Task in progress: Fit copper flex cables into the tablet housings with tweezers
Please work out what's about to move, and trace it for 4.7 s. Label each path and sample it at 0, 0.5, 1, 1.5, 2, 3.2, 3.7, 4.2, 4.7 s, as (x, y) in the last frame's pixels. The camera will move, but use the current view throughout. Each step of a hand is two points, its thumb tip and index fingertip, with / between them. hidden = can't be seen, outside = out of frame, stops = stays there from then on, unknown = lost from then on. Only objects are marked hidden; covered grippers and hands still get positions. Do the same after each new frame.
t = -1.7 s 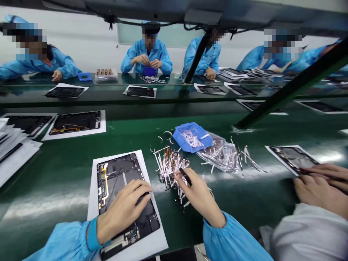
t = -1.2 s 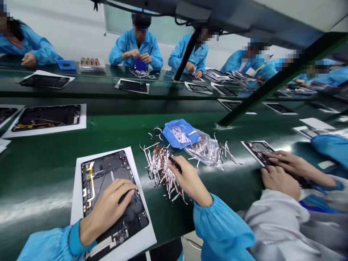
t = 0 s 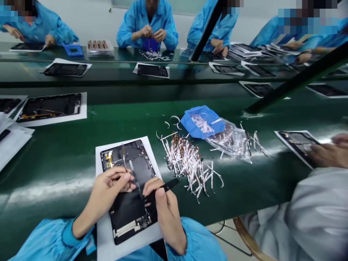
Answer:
black tweezers: (163, 189) (153, 185) (154, 182) (158, 179) (158, 182) (138, 196) (136, 196) stops
copper flex cable: (125, 161) (125, 164) (129, 164) (142, 166) (144, 167) (125, 183) (124, 182) (122, 183) (121, 183)
left hand: (131, 174)/(130, 173) (130, 177)/(131, 177) (132, 178)/(135, 177) (131, 190)/(136, 186) (121, 183)/(122, 176) (104, 207)/(106, 206) (106, 208)/(105, 206) stops
right hand: (161, 184)/(147, 198) (137, 187)/(142, 185) (136, 186)/(141, 184) (142, 180)/(149, 178) (141, 182)/(149, 183) (118, 200)/(122, 201) stops

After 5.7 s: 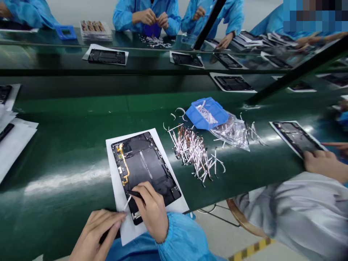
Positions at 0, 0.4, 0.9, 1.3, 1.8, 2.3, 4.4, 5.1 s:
black tweezers: (135, 194) (131, 194) (131, 194) (133, 204) (131, 198) (165, 214) (217, 107) (138, 197)
copper flex cable: (128, 202) (128, 202) (127, 205) (127, 213) (124, 209) (131, 206) hidden hidden
left hand: (119, 227)/(127, 215) (122, 221)/(129, 209) (122, 225)/(130, 215) (117, 231)/(130, 217) (117, 228)/(123, 224) (127, 214)/(128, 210) (117, 205)/(117, 177) (111, 208)/(110, 168)
right hand: (135, 191)/(131, 192) (132, 195)/(132, 194) (130, 197)/(132, 194) (137, 197)/(130, 201) (129, 200)/(130, 197) (143, 206)/(142, 209) (215, 109)/(212, 104) (132, 184)/(126, 188)

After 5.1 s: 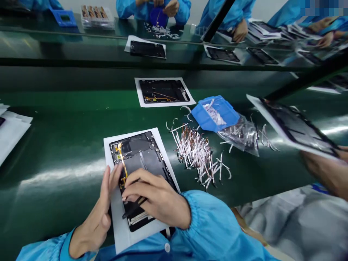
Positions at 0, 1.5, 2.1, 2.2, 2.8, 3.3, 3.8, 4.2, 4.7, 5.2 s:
black tweezers: (134, 207) (144, 165) (139, 160) (138, 160) (136, 160) (137, 159) (144, 175) (149, 210) (155, 216) (147, 181)
copper flex cable: hidden (133, 179) (132, 176) (132, 176) (133, 177) (132, 178) (132, 181) (127, 195) (126, 201) (128, 187)
left hand: (104, 218)/(106, 171) (117, 220)/(129, 196) (120, 216)/(133, 193) (120, 217)/(132, 194) (121, 214)/(133, 193) (123, 213)/(128, 199) (121, 207)/(130, 198) (123, 210)/(128, 200) (121, 215)/(124, 208) (120, 211)/(127, 201)
right hand: (129, 192)/(121, 196) (132, 165)/(131, 164) (133, 160)/(131, 160) (132, 159)/(132, 159) (132, 160)/(131, 159) (132, 160)/(132, 158) (131, 169)/(129, 169) (130, 192)/(128, 190) (131, 203)/(126, 202) (129, 174)/(129, 173)

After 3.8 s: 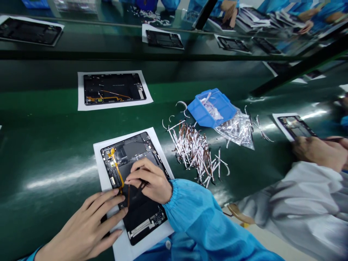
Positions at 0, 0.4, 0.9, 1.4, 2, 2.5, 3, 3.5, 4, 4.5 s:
black tweezers: (142, 186) (151, 232) (160, 243) (147, 196) (142, 189) (144, 185) (132, 166) (132, 166) (132, 165) (140, 162)
copper flex cable: (129, 195) (126, 209) (126, 217) (127, 203) (126, 199) (129, 194) (128, 188) (128, 188) (127, 189) (128, 192)
left hand: (119, 223)/(128, 211) (121, 226)/(126, 213) (119, 233)/(122, 225) (118, 228)/(125, 215) (116, 225)/(126, 215) (122, 231)/(130, 209) (121, 226)/(129, 211) (121, 221)/(129, 209) (122, 218)/(126, 190) (123, 180)/(130, 164)
right hand: (127, 180)/(125, 179) (128, 210)/(125, 208) (129, 228)/(123, 228) (125, 189)/(124, 188) (124, 184)/(123, 183) (127, 179)/(126, 178) (126, 168)/(127, 166) (125, 167)/(127, 166) (132, 163)/(127, 155) (135, 159)/(133, 160)

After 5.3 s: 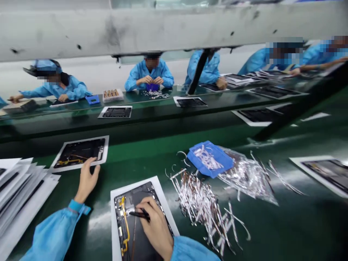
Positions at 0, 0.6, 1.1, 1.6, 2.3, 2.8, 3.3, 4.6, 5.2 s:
black tweezers: (140, 215) (141, 213) (145, 231) outside outside (205, 226) (228, 161) (169, 255) hidden
curved white backing strip: hidden hidden hidden outside outside (184, 202) hidden hidden hidden
left hand: (99, 165)/(96, 157) outside/(119, 248) outside outside outside unknown
right hand: (144, 210)/(136, 210) (142, 214)/(138, 213) (142, 233)/(142, 237) unknown

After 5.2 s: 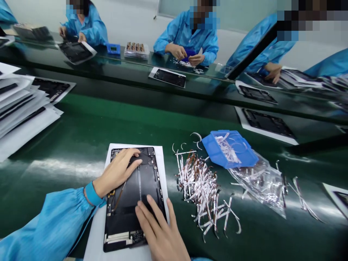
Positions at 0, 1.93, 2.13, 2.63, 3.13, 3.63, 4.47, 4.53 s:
black tablet housing on white sheet: (133, 196) hidden (105, 102) stops
black tweezers: hidden (160, 182) (183, 172) (188, 139) (189, 136) (194, 144) (202, 139) (201, 139)
copper flex cable: (120, 194) hidden (105, 104) stops
right hand: (145, 224)/(134, 208) (162, 173)/(158, 165) (183, 167)/(177, 155) (184, 141)/(190, 135) (187, 137)/(190, 136) (191, 144)/(196, 141) (193, 141)/(197, 139) (193, 141)/(197, 140)

